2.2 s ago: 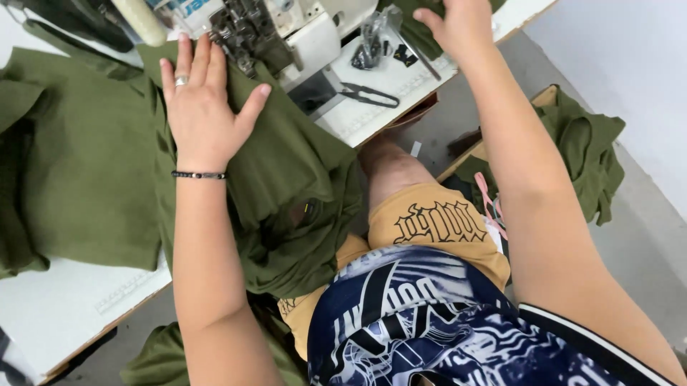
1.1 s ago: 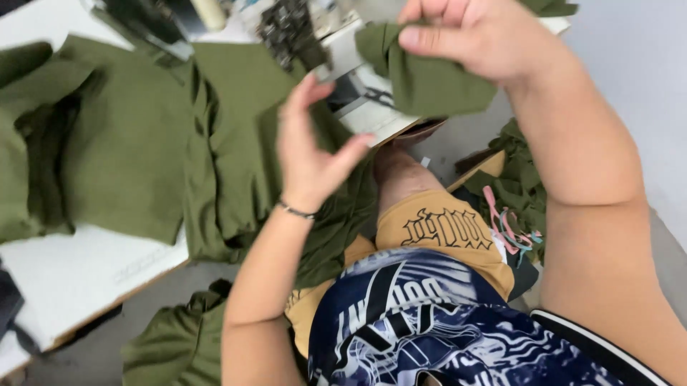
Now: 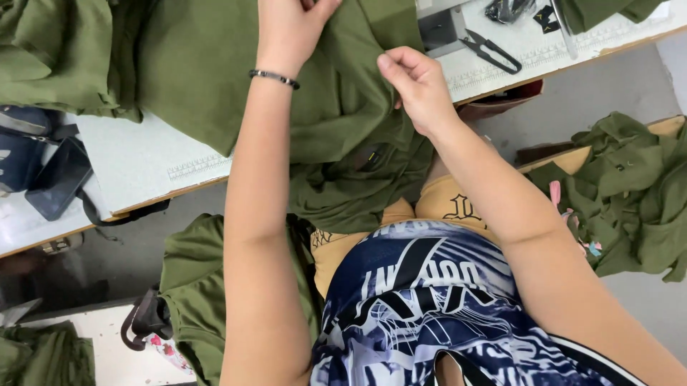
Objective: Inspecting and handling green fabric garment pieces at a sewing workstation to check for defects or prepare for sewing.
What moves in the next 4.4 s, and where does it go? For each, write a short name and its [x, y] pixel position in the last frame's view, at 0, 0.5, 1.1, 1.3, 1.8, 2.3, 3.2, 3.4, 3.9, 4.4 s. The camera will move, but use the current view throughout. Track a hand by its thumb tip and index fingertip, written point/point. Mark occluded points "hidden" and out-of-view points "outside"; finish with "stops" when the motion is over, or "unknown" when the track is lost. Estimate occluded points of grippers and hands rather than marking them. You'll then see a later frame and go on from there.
small green fabric piece: [343, 96] [354, 91] [348, 88] [343, 138] [366, 87] [411, 115] [421, 119] [427, 120] [437, 108] [376, 88]
left hand: outside/[305, 15] outside/[312, 13] outside [271, 29]/[270, 42] outside [432, 158]/[437, 161] [446, 170]/[447, 165] [459, 167]/[461, 162] [495, 146]/[501, 139] unknown
right hand: [383, 60]/[378, 68] [413, 67]/[413, 68] [375, 86]/[392, 11] [390, 188]/[401, 121] [406, 83]/[420, 82] [419, 67]/[433, 59] [422, 70]/[424, 61] [421, 72]/[425, 62] [429, 69]/[424, 62] [462, 60]/[458, 68]

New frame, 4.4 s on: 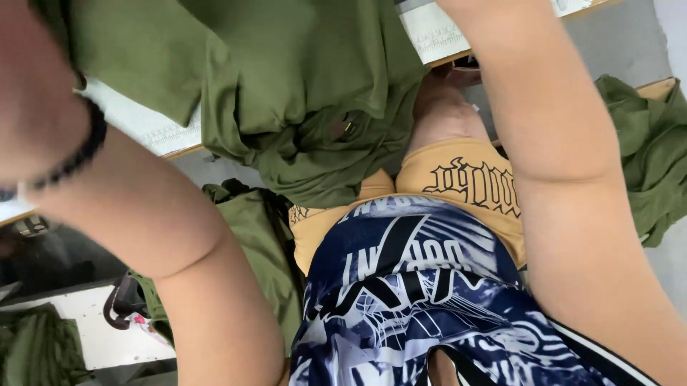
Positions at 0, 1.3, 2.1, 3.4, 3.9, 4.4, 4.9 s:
green shirt body: [306, 91] [300, 124] [275, 123] [252, 119] [282, 131] [281, 126] [302, 136]
small green fabric piece: [338, 38] [376, 85] [396, 106] [396, 103] [375, 104] [393, 113] [379, 101]
right hand: [433, 1]/[430, 12] [425, 115]/[417, 111] [401, 127]/[413, 88] [422, 132]/[423, 114] [413, 134]/[418, 102] [413, 134]/[431, 82] [419, 121]/[439, 82]

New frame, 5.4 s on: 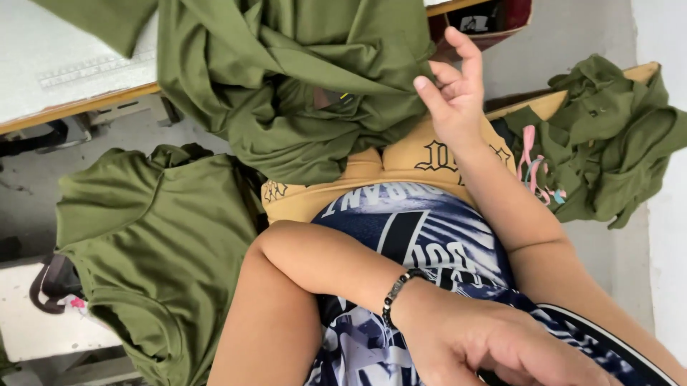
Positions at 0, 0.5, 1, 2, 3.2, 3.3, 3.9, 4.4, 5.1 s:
green shirt body: [274, 102] [260, 74] [257, 90] [253, 74] [218, 57] [251, 54] [263, 65] [248, 58] [244, 56]
small green fabric piece: [370, 64] [401, 68] [376, 70] [398, 65] [394, 72] [403, 54] [403, 57] [395, 62] [392, 58]
left hand: [484, 305]/[517, 297] [387, 72]/[400, 51] [361, 87]/[346, 71] [406, 29]/[389, 36] outside [396, 57]/[408, 42] [396, 87]/[397, 76] [401, 33]/[387, 28] [405, 21]/[402, 24]
right hand: [421, 80]/[451, 35] [418, 86]/[441, 48] [408, 96]/[398, 76] [416, 78]/[440, 24] [418, 89]/[438, 32] [423, 86]/[441, 28] [417, 79]/[439, 32] [416, 77]/[440, 26] [415, 78]/[438, 31]

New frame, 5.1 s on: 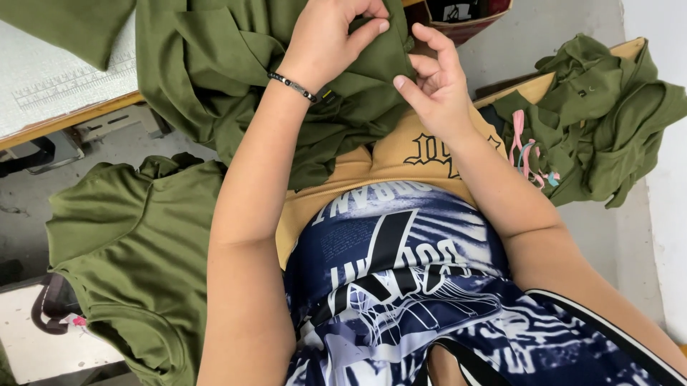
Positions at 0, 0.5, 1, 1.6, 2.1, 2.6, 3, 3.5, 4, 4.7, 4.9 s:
green shirt body: [225, 70] [221, 58] [305, 99] [299, 93] [294, 97] [301, 105] [293, 112] [297, 115] [294, 102] [233, 8] [232, 27]
small green fabric piece: [374, 59] [372, 52] [347, 16] [339, 3] [324, 8] [327, 12] [324, 18] [325, 17] [316, 15] outside outside
left hand: [383, 21]/[380, 25] [388, 15]/[382, 12] outside outside outside outside outside outside outside outside outside
right hand: [398, 77]/[417, 29] [398, 68]/[421, 21] [375, 39]/[397, 21] [363, 40]/[388, 26] [347, 37]/[376, 53] [359, 55]/[391, 70] [355, 56]/[387, 69] [359, 51]/[390, 69] [351, 54]/[369, 65] [327, 24]/[347, 41] [315, 30]/[336, 43]

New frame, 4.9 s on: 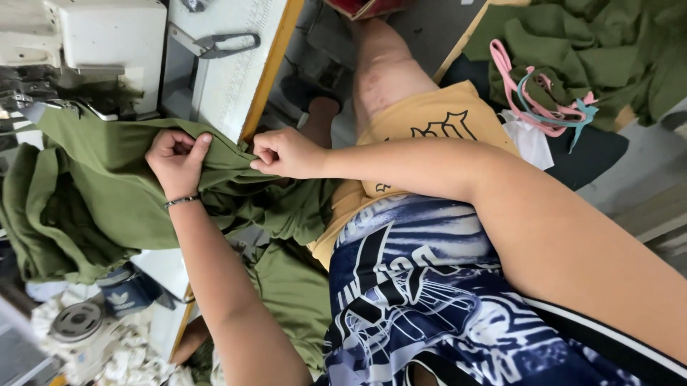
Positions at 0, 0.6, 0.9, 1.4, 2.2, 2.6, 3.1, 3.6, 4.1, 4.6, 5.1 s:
green shirt body: [215, 198] [249, 208] [197, 217] [210, 200] [167, 218] [165, 210] [162, 226] [164, 231] [165, 233] [170, 245] [154, 261]
small green fabric piece: [220, 158] [265, 145] [285, 128] [294, 95] [262, 122] [249, 128] [254, 151] [258, 161] [260, 163] [264, 168] [260, 180]
left hand: [210, 132]/[192, 143] [254, 117]/[233, 132] [272, 86]/[247, 82] [264, 43]/[250, 56] [234, 103]/[225, 110] [243, 195]/[244, 197] [243, 173]/[247, 178] [236, 160]/[237, 166] [234, 155]/[234, 160] [238, 159]/[236, 166] [252, 187]/[248, 180]
right hand: [250, 166]/[269, 159] [298, 146]/[318, 144] [300, 137]/[318, 139] [304, 107]/[317, 108] [294, 130]/[287, 117] [288, 147]/[277, 118] [291, 153]/[279, 133] [283, 171]/[262, 129] [283, 164]/[264, 129] [294, 167]/[267, 131] [289, 188]/[259, 153]

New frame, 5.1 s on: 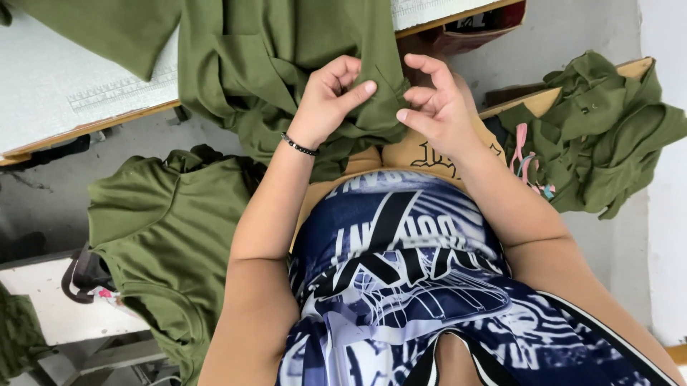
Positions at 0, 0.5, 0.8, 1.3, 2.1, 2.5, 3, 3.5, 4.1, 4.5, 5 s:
green shirt body: [263, 70] [245, 43] [231, 11] outside [229, 44] [244, 83] [253, 28] [253, 28] [252, 80] [245, 75] [271, 105]
small green fabric piece: [381, 86] [366, 90] [367, 91] [369, 92] [371, 93] [381, 108] [425, 97] [350, 35] [191, 41] [263, 28] [308, 28]
left hand: [374, 86]/[370, 77] [344, 90]/[340, 74] [338, 83]/[351, 75] [344, 85]/[355, 68] [351, 105]/[345, 107] [364, 119]/[368, 114] [370, 127]/[345, 122] [267, 61]/[269, 69] [131, 32]/[111, 19] [171, 63]/[142, 74] outside
right hand: [400, 113]/[407, 64] [387, 112]/[393, 82] [393, 116]/[400, 80] [389, 126]/[395, 79] [391, 112]/[392, 76] [396, 116]/[389, 84] [508, 49]/[494, 58] outside outside outside outside/[416, 23]

